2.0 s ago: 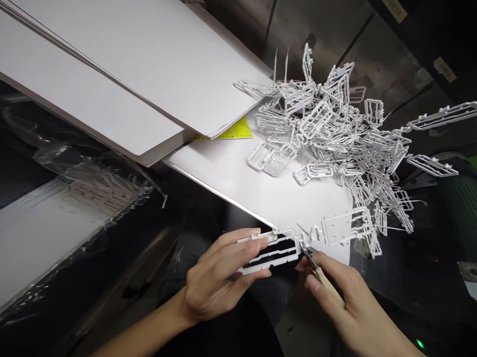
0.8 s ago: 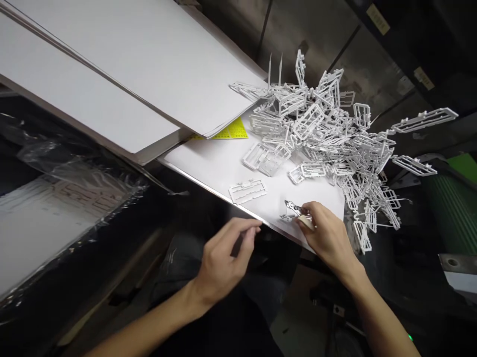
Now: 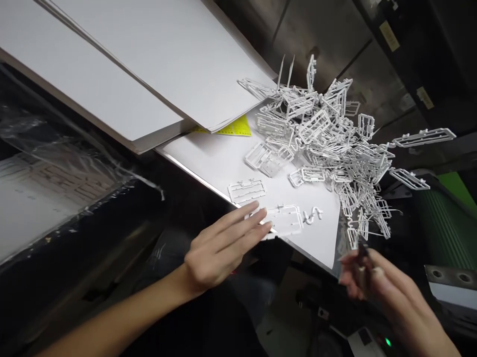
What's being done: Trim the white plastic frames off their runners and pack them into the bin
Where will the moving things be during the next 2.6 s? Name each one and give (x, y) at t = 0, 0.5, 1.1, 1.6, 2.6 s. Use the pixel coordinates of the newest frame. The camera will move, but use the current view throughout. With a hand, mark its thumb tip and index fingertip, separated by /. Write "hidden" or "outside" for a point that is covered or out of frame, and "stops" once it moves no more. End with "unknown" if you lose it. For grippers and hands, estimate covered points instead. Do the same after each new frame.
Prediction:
side cutters with cream handles: (363, 262) (322, 260) (318, 257) (338, 234) (333, 231)
white plastic frame: (280, 221) (280, 240) (278, 241) (255, 209) (253, 200)
white plastic runner: (312, 215) (317, 230) (315, 230) (318, 216) (318, 216)
left hand: (251, 238)/(272, 230) (248, 257)/(274, 246) (248, 259)/(270, 252) (236, 222)/(249, 216) (244, 204)/(254, 187)
right hand: (366, 266)/(344, 262) (323, 269)/(311, 276) (317, 262)/(309, 280) (332, 234)/(335, 231) (328, 226)/(327, 218)

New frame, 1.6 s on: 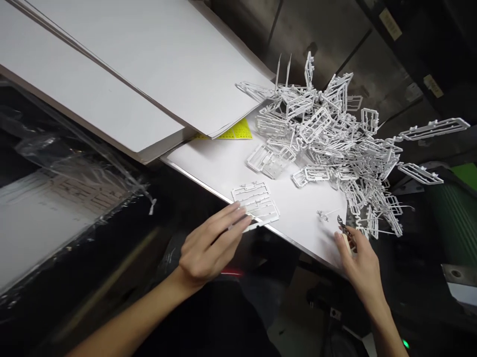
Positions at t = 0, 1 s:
white plastic frame: (250, 192) (258, 199)
left hand: (241, 226)/(253, 221) (249, 207)/(258, 189)
right hand: (340, 234)/(343, 231) (335, 226)/(334, 217)

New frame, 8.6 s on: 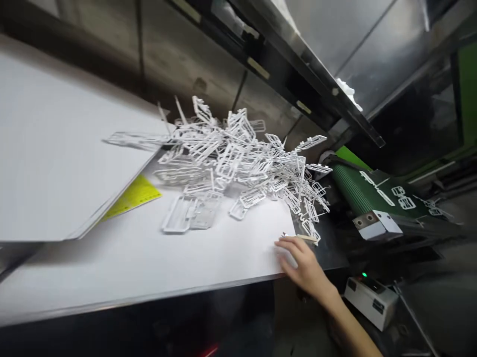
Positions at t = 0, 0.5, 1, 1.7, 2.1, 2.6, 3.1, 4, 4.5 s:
side cutters with cream handles: (300, 238) (300, 248) (334, 214) (341, 208) (345, 209) (355, 219) (374, 229) (364, 232) (344, 256)
white plastic frame: (311, 231) (311, 231) (311, 231) (311, 231) (311, 231) (316, 236) (328, 244) (325, 255) (312, 267)
white plastic frame: hidden hidden (287, 202) (287, 202) (287, 202) (288, 205) (297, 211) (295, 219) (264, 235)
white plastic runner: hidden hidden (299, 217) (299, 217) (299, 217) (302, 219) (311, 226) (308, 236) (288, 252)
white plastic frame: hidden hidden hidden hidden hidden (315, 199) (335, 201) (323, 217) (308, 231)
white plastic frame: hidden hidden hidden hidden hidden (316, 224) (332, 242) (334, 252) hidden
white plastic runner: hidden hidden hidden hidden hidden (321, 216) (335, 222) (331, 235) (319, 240)
right hand: (280, 256)/(272, 245) (301, 261)/(295, 241) (325, 215)/(329, 215) (331, 209)/(335, 212) (331, 209)/(335, 211) (339, 214)/(344, 216) (355, 226)/(363, 226) (345, 233)/(352, 233) (329, 267)/(333, 263)

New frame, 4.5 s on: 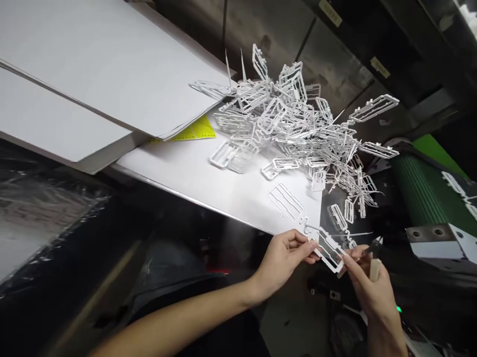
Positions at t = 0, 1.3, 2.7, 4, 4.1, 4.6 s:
side cutters with cream handles: (373, 256) (324, 255) (287, 251) (275, 186) (273, 184) (342, 205)
white plastic frame: (327, 250) (245, 235) (249, 250) (224, 198) stops
white plastic frame: (287, 202) (303, 208) (314, 218) hidden hidden (266, 223)
white plastic runner: (306, 225) (279, 219) (288, 231) (278, 207) (278, 204) (306, 222)
left hand: (319, 244)/(309, 249) (235, 226)/(237, 218) (243, 239)/(243, 228) (221, 198)/(219, 183) (221, 206)/(226, 196) (263, 214)/(265, 223)
right hand: (349, 260)/(356, 260) (328, 258)/(310, 257) (283, 253)/(277, 263) (282, 193)/(278, 188) (286, 189)/(280, 188) (311, 215)/(324, 217)

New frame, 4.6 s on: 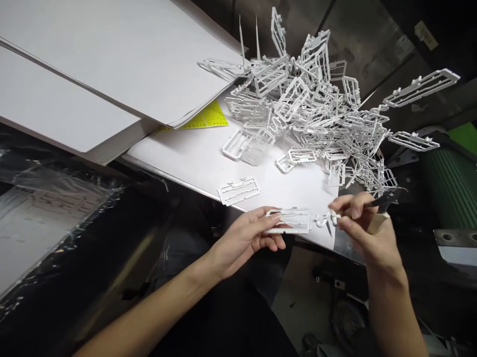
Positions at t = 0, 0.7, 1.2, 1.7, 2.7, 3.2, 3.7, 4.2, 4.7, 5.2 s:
side cutters with cream handles: (379, 206) (316, 242) (313, 234) (312, 230) (408, 240) (380, 273) (397, 255) (419, 255) (366, 273) (327, 256)
white plastic frame: (288, 221) (276, 234) (278, 230) (279, 227) (250, 187) (240, 187) stops
white plastic runner: (326, 219) (314, 221) (311, 216) (310, 213) (297, 182) stops
white plastic frame: (356, 215) (356, 215) (356, 215) (356, 215) (359, 215) (293, 231) (264, 219) (282, 240) (279, 233) (291, 246)
white plastic frame: (373, 254) (373, 254) (373, 254) (373, 254) (378, 252) (339, 270) (331, 254) (357, 245) (350, 214) (362, 227)
white plastic runner: (365, 233) (365, 233) (365, 233) (365, 233) (369, 232) (319, 249) (293, 233) (321, 242) (316, 222) (327, 236)
left hand: (285, 212)/(285, 221) (277, 230)/(263, 228) (282, 228)/(269, 228) (289, 225)/(273, 225) (265, 208)/(266, 187) (299, 223)/(297, 232) (264, 210)/(266, 215) (278, 258)/(285, 205) (274, 227)/(279, 219) (288, 241)/(291, 232)
right hand: (341, 217)/(353, 218) (313, 246)/(311, 260) (309, 237)/(314, 257) (310, 232)/(313, 252) (388, 233)/(395, 241) (343, 259)/(360, 270) (356, 254)/(368, 263) (369, 244)/(393, 250) (368, 265)/(350, 260) (326, 260)/(320, 275)

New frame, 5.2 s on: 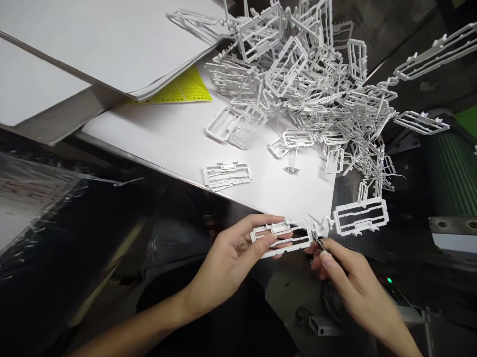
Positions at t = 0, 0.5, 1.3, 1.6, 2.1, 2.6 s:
side cutters with cream handles: (321, 246) (318, 237) (358, 216) (329, 191) (461, 212) (410, 213)
white plastic frame: (282, 238) (285, 232) (226, 169) (227, 170) (220, 166) (220, 166)
white plastic frame: (361, 216) (353, 210) (324, 183) (329, 187) (321, 221) (330, 275)
white plastic runner: (322, 225) (321, 219) (302, 184) (307, 186) (375, 219) (386, 270)
left hand: (278, 232)/(283, 222) (285, 227)/(288, 218) (220, 171)/(221, 161) (238, 186)/(230, 155) (267, 193)/(273, 177) (309, 250)/(320, 297)
right hand: (320, 251)/(313, 266) (317, 239)/(316, 259) (337, 212)/(343, 212) (314, 193)/(322, 193) (392, 213)/(414, 219) (371, 227)/(382, 225)

